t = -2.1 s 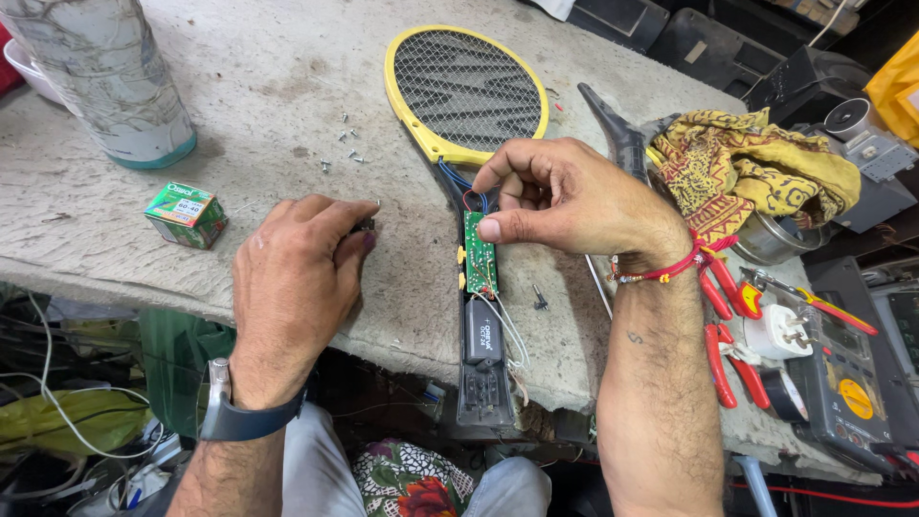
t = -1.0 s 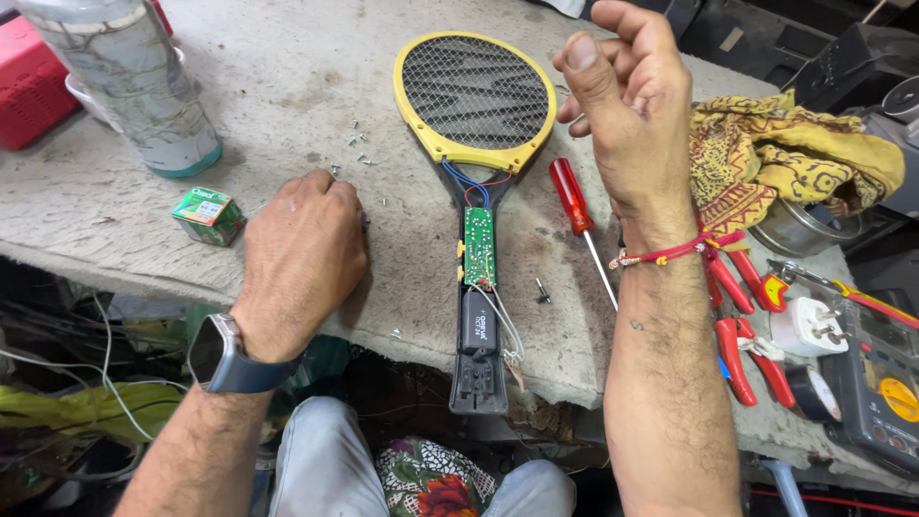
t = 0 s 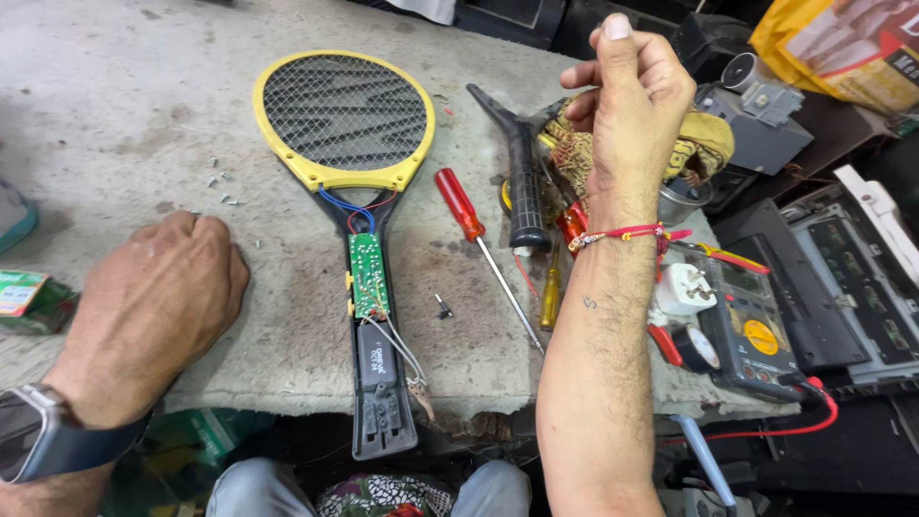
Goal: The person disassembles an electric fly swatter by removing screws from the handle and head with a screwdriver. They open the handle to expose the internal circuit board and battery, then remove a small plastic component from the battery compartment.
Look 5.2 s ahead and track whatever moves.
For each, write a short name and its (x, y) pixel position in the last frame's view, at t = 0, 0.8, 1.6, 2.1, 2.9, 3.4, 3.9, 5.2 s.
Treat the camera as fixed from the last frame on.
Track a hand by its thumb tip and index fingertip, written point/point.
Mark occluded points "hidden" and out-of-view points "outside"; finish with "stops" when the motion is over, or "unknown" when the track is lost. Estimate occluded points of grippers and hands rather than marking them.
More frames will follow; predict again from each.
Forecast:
left hand: (229, 255)/(202, 266) (243, 234)/(203, 258) (241, 257)/(203, 290) (375, 426)/(290, 307) (378, 421)/(292, 307) (348, 426)/(279, 298) (340, 301)/(340, 273) (383, 317)/(364, 279)
right hand: (610, 21)/(590, 46) (521, 152)/(552, 130) (444, 355)/(448, 310) (415, 391)/(401, 337) (398, 351)/(403, 307) (362, 392)/(431, 286) (413, 401)/(443, 327) (414, 416)/(442, 344)

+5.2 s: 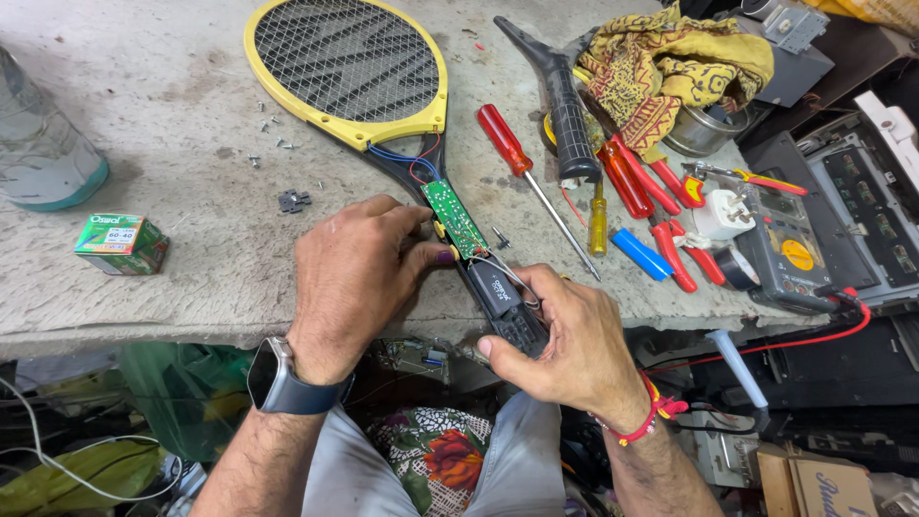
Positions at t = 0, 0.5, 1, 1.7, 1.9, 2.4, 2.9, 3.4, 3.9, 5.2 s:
yellow and black electric fly swatter: (404, 149) (398, 148) (397, 144) (385, 141) (395, 145) (396, 146) (400, 151) (397, 151) (400, 152) (407, 151)
yellow tester screwdriver: (597, 211) (597, 211) (597, 211) (660, 128) (661, 13) (466, 20) (452, 44) (433, 58) (437, 60) (441, 63)
left hand: (450, 253)/(427, 217) (441, 253)/(422, 212) (435, 246)/(415, 236) (429, 244)/(424, 211) (432, 246)/(432, 219) (441, 259)/(433, 233) (444, 262)/(438, 235) (443, 263)/(432, 235) (443, 264)/(435, 239) (451, 263)/(440, 237)
right hand: (487, 344)/(507, 277) (494, 321)/(509, 275) (606, 171)/(620, 161) (665, 137)/(679, 114) outside (482, 11)/outside (472, 43)/(502, 15) (442, 45)/(467, 20) (446, 50)/(471, 26) (448, 51)/(475, 33)

